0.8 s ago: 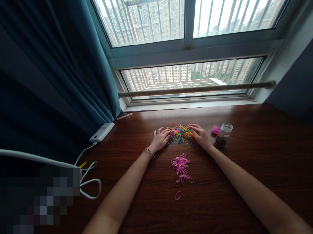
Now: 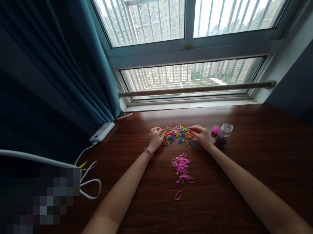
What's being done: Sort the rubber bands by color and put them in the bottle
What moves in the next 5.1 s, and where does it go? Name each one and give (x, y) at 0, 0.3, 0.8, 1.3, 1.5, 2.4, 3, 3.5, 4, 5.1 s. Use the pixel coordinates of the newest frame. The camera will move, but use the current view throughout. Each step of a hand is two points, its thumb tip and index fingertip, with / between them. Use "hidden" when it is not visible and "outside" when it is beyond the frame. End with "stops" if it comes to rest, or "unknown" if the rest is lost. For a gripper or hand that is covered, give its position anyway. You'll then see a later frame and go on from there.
left hand: (165, 132)/(166, 131) (170, 136)/(172, 134) (166, 133)/(167, 131) (180, 147)/(182, 148) (175, 139)/(177, 138) (175, 134)/(177, 129) (168, 130)/(171, 125) (169, 130)/(169, 129) (178, 139)/(178, 139) (175, 135)/(178, 132)
right hand: (190, 131)/(189, 130) (184, 147)/(181, 147) (183, 130)/(179, 130) (182, 128)/(178, 129) (187, 127)/(184, 127) (187, 131)/(187, 128) (190, 129)/(189, 126) (185, 151)/(183, 152) (186, 130)/(184, 131) (186, 122)/(182, 124)

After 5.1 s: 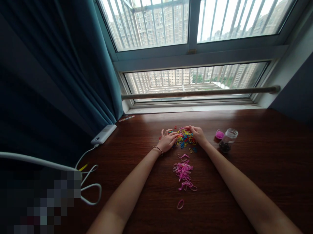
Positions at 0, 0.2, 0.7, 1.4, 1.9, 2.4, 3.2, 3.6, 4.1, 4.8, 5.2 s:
left hand: (177, 139)/(181, 136) (175, 137)/(177, 135) (172, 135)/(173, 134) (173, 135)/(174, 133) (183, 147)/(183, 147) (171, 134)/(173, 133) (172, 137)/(177, 136) (170, 135)/(174, 133) (170, 136)/(171, 135) (170, 136)/(175, 134) (173, 137)/(174, 136)
right hand: (189, 127)/(184, 128) (189, 129)/(187, 128) (188, 143)/(187, 143) (187, 129)/(183, 129) (185, 132)/(182, 129) (187, 130)/(185, 135) (182, 131)/(179, 131) (182, 132)/(180, 133) (187, 133)/(187, 139) (187, 144)/(185, 145) (184, 133)/(180, 134)

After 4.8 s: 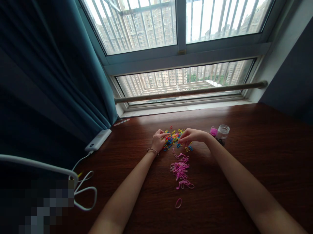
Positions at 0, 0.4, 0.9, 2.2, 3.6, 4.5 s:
left hand: (165, 136)/(170, 134) (169, 137)/(170, 136) (180, 153)/(185, 154) (170, 141)/(176, 138) (174, 140)/(176, 138) (174, 141)/(176, 138)
right hand: (181, 143)/(180, 145) (179, 133)/(175, 134) (181, 131)/(179, 132) (180, 135)/(176, 136) (185, 134)/(180, 136) unknown

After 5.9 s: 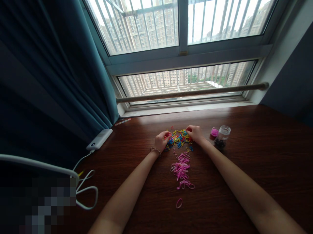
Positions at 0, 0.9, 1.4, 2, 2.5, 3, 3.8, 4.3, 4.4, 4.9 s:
thick magenta rubber band: hidden hidden hidden hidden (179, 131) (186, 154) (199, 194) stops
left hand: (171, 136)/(170, 134) (168, 134)/(166, 134) (181, 153)/(180, 153) (170, 140)/(175, 138) (170, 141)/(175, 140) (171, 138)/(168, 139) (171, 138)/(173, 136) (168, 135)/(169, 135) (169, 135)/(170, 135) (185, 156)/(186, 157)
right hand: (187, 131)/(186, 131) (183, 143)/(181, 143) (180, 138)/(173, 137) (182, 140)/(174, 140) (183, 131)/(178, 130) (189, 152)/(184, 151) (188, 137)/(188, 138) (192, 137)/(191, 137) (192, 139)/(192, 139) (192, 126)/(189, 127)

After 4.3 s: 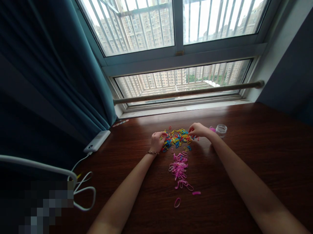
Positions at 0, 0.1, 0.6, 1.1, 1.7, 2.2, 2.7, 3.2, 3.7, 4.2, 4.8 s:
left hand: (166, 136)/(167, 135) (167, 135)/(168, 135) (183, 156)/(184, 157) (171, 155)/(170, 156) (173, 155)/(173, 155) (171, 157)/(175, 159) (172, 159)/(174, 158) (171, 157)/(170, 158) (179, 161)/(178, 162) (166, 149)/(166, 146) (181, 170)/(182, 169)
right hand: (190, 136)/(189, 136) (190, 138)/(189, 139) (190, 126)/(186, 126) (189, 140)/(187, 142) (187, 148)/(187, 149) (185, 153)/(183, 154) (184, 157)/(184, 157) (185, 160)/(185, 161) (181, 158)/(182, 158) (184, 165)/(179, 168) (188, 162)/(187, 167)

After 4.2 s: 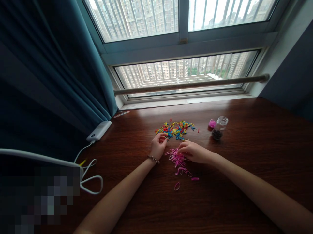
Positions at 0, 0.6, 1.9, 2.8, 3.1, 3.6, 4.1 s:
pile of pink rubber bands: (179, 160) (182, 161) (185, 166) (183, 165) stops
left hand: (167, 140)/(167, 137) (181, 159)/(182, 158) (184, 157)/(189, 158) (169, 138)/(166, 127) (174, 131)/(173, 125) (164, 122)/(165, 120) (163, 124)/(165, 120)
right hand: (184, 154)/(179, 157) (188, 151)/(187, 157) (186, 144)/(184, 146) (182, 140)/(188, 126) (175, 133)/(177, 123) (182, 119)/(181, 118) (184, 114)/(180, 113)

